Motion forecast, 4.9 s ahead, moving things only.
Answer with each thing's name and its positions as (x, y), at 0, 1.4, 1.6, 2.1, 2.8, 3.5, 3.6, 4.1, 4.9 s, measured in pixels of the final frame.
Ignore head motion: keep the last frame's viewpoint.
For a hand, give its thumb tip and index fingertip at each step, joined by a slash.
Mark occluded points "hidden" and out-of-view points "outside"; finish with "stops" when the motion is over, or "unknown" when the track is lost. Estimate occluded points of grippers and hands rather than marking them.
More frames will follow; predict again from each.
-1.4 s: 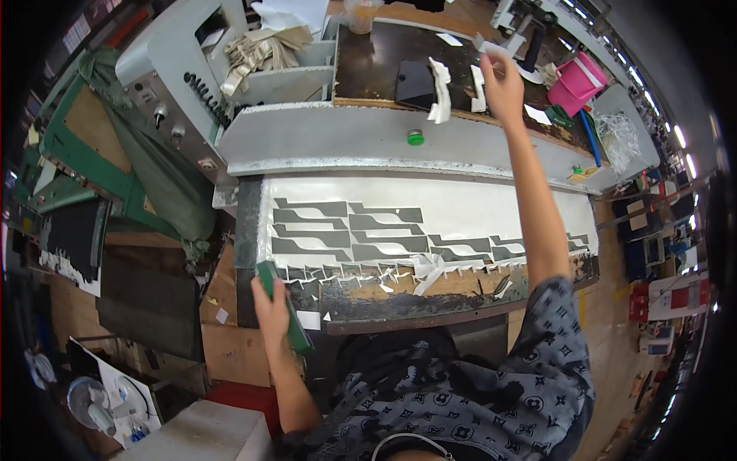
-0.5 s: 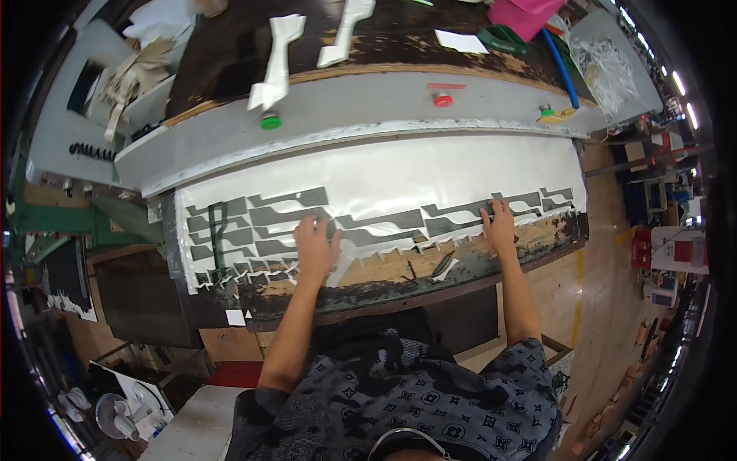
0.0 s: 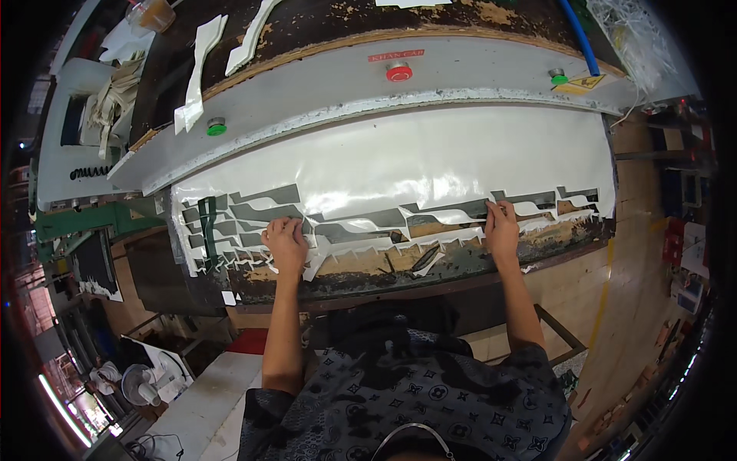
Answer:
green metal cutting die: (208, 230) (327, 197) (349, 199) (322, 213) (347, 201) (347, 203) (347, 203) (347, 203) (337, 209)
large white sheet with cut-outs: (391, 190) (356, 194) (356, 194) (356, 194) (356, 194) (356, 194) (356, 194) (356, 194) (364, 198)
worn sliding press table: (397, 260) (397, 260) (397, 260) (397, 260) (397, 260) (397, 260) (397, 260) (397, 260) (372, 241)
left hand: (299, 227)/(297, 222) (335, 201)/(334, 188) (347, 205)/(335, 198) (346, 223)/(347, 234) (322, 213)/(300, 195) (318, 214)/(308, 208) (318, 214)/(308, 208) (320, 216)/(311, 210) (213, 192)/(210, 212)
right hand: (490, 211)/(488, 203) (385, 212)/(403, 159) (386, 217)/(387, 187) (353, 256)/(355, 237) (400, 207)/(401, 186) (407, 209)/(403, 192) (407, 208)/(405, 192) (408, 210)/(407, 194) (363, 300)/(368, 279)

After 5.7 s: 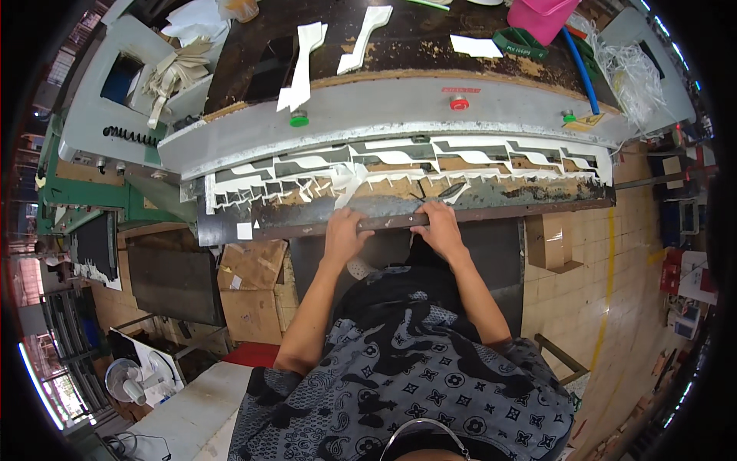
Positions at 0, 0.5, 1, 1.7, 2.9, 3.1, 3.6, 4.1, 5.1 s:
green metal cutting die: (393, 136) (393, 136) (378, 122) (377, 132) (378, 130) (377, 130) (377, 129) (376, 123) (380, 101)
large white sheet with cut-outs: (405, 148) (394, 139) (387, 139) (387, 139) (387, 139) (387, 139) (387, 139) (387, 139) (399, 139)
left hand: (370, 233)/(364, 218) (380, 196)/(372, 187) (379, 138)/(380, 124) (355, 139)/(332, 143) (352, 159)/(339, 143) (352, 159)/(339, 143) (353, 158)/(340, 142) (351, 158)/(338, 142) (299, 107)/(287, 112)
right hand: (414, 230)/(420, 214) (420, 205)/(426, 194) (436, 162)/(431, 152) (412, 143)/(412, 134) (413, 157)/(416, 146) (414, 157)/(417, 149) (416, 158)/(418, 152) (415, 159)/(418, 149) (406, 235)/(407, 222)

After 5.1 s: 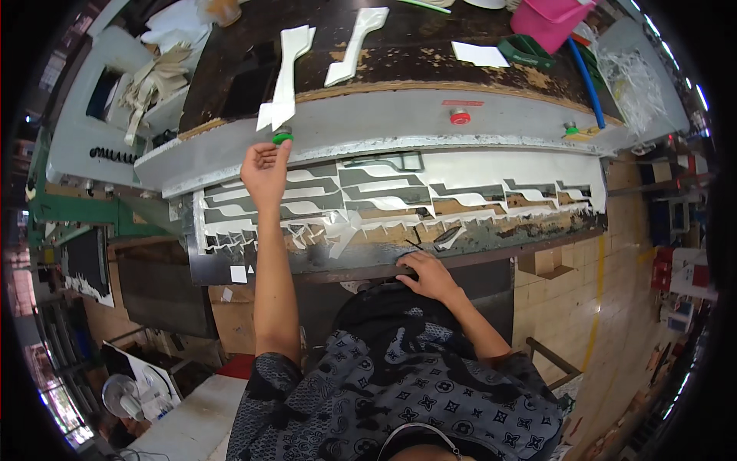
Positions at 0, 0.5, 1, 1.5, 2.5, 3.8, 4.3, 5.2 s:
green metal cutting die: (382, 163) (382, 163) (382, 163) (382, 163) (289, 193) (365, 202) (348, 189) (307, 207)
large white sheet with cut-outs: (397, 179) (410, 185) (403, 181) (389, 186) (387, 193) stops
worn sliding press table: (401, 241) (406, 242) (402, 237) (389, 245) (385, 253) stops
bunch of white cut pieces: hidden hidden hidden hidden (354, 180) (385, 173) (411, 170) (345, 210)
left hand: (286, 144)/(273, 148) (312, 196)/(305, 204) (354, 274)/(347, 260) (355, 269)/(348, 259) (322, 219)/(299, 204) (390, 193)/(372, 186) (367, 199)/(357, 192) (330, 223)/(328, 217)
right hand: (400, 278)/(401, 264) (389, 280)/(396, 267) (388, 280)/(395, 261) (391, 269)/(400, 251) (370, 198)/(382, 169) (402, 162)/(413, 152) (404, 178)/(414, 157) (349, 227)/(344, 189)

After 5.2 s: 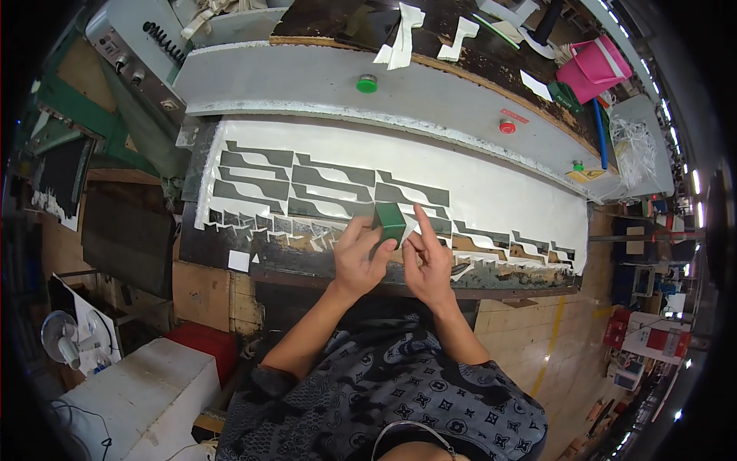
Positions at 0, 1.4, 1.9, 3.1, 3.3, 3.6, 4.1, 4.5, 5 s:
green metal cutting die: (388, 222) (258, 279) (343, 205) (364, 183) stops
bunch of white cut pieces: (409, 226) (489, 210) (503, 217) (437, 186) (467, 174) (495, 149) (519, 124) (525, 121) (527, 58)
left hand: (395, 239)/(391, 230) (238, 324)/(277, 285) (355, 218)/(346, 216) (427, 199)/(424, 175) (446, 197)/(439, 167) (473, 174)/(477, 149) (500, 147)/(504, 105) (517, 146)/(512, 136) (526, 84)/(510, 76)
right hand: (406, 244)/(416, 204) (506, 212)/(498, 211) (529, 214)/(526, 211) (438, 181)/(421, 162) (483, 153)/(478, 136) (523, 119)/(518, 112) (554, 92)/(548, 77) (558, 84)/(550, 76) (559, 29)/(549, 23)

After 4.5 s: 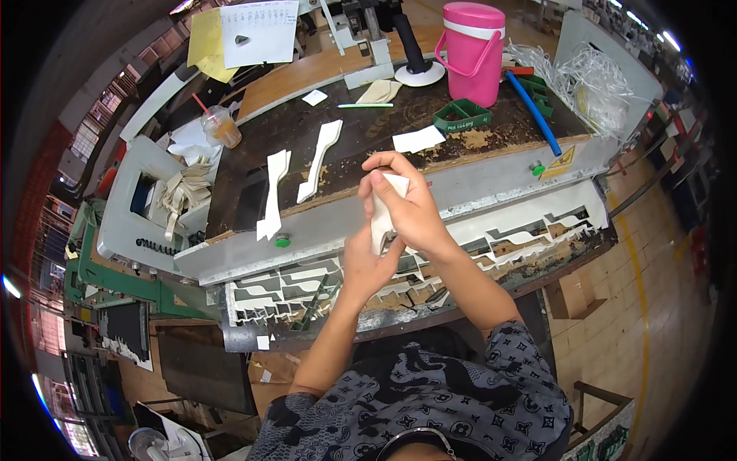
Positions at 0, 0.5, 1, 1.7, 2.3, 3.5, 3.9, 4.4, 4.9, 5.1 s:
green metal cutting die: (314, 302) (314, 302) (314, 302) (314, 302) hidden (416, 284) (459, 281) stops
bunch of white cut pieces: (383, 213) (362, 144) (365, 141) (373, 134) (377, 162) stops
stack of white curved strips: (318, 160) (318, 160) (318, 160) (326, 129) (303, 170) stops
left hand: (397, 235)/(391, 226) (368, 177)/(355, 178) (348, 158)/(346, 142) (348, 161)/(352, 135) (338, 238)/(331, 221) (397, 282)/(381, 288) (434, 301)/(413, 292) (433, 305)/(419, 289) (438, 298)/(418, 282) (438, 296)/(423, 281)
right hand: (368, 173)/(361, 168) (366, 88)/(358, 90) (378, 115)/(381, 103) (390, 136)/(378, 122) (402, 228)/(397, 206) (454, 292)/(448, 279) (485, 288)/(483, 271) (497, 284)/(499, 271) (501, 281)/(501, 268) (501, 279)/(501, 266)

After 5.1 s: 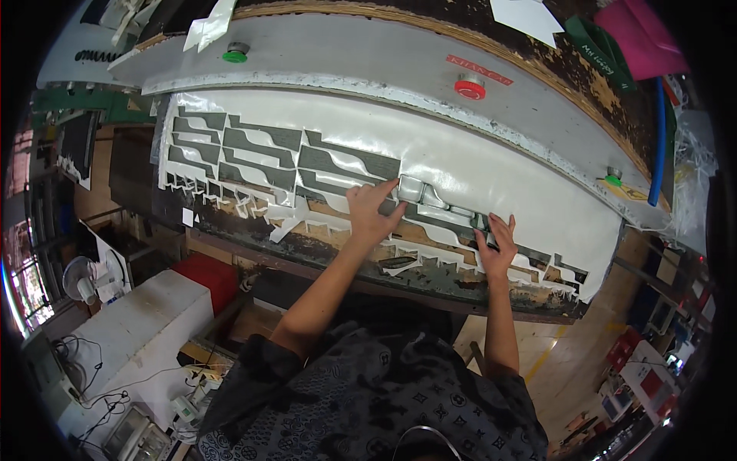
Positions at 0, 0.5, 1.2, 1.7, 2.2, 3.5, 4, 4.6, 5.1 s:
green metal cutting die: (443, 206) (443, 205) (440, 203) (448, 199) (448, 199) hidden hidden (434, 229) (444, 258)
large white sheet with cut-outs: (403, 182) (403, 182) (403, 182) (409, 177) (412, 183) (415, 203) (416, 216) (414, 243) (414, 243)
worn sliding press table: (380, 259) (380, 259) (380, 259) (388, 238) (392, 228) (397, 242) (398, 255) (390, 298) (390, 298)
left hand: (404, 205)/(397, 179) (403, 203)/(392, 171) (399, 201)/(394, 185) (397, 283)/(396, 266) (399, 281)/(396, 263) (407, 277)/(403, 260) (405, 273)/(403, 255) (447, 236)/(460, 229) (431, 248)/(448, 237)
right hand: (478, 230)/(488, 218) (478, 229)/(489, 216) (475, 228)/(485, 216) (481, 239)/(497, 224) (555, 236)/(550, 245) (443, 292)/(458, 281) (443, 282)/(458, 271) (483, 254)/(485, 242) (477, 246)/(476, 233)

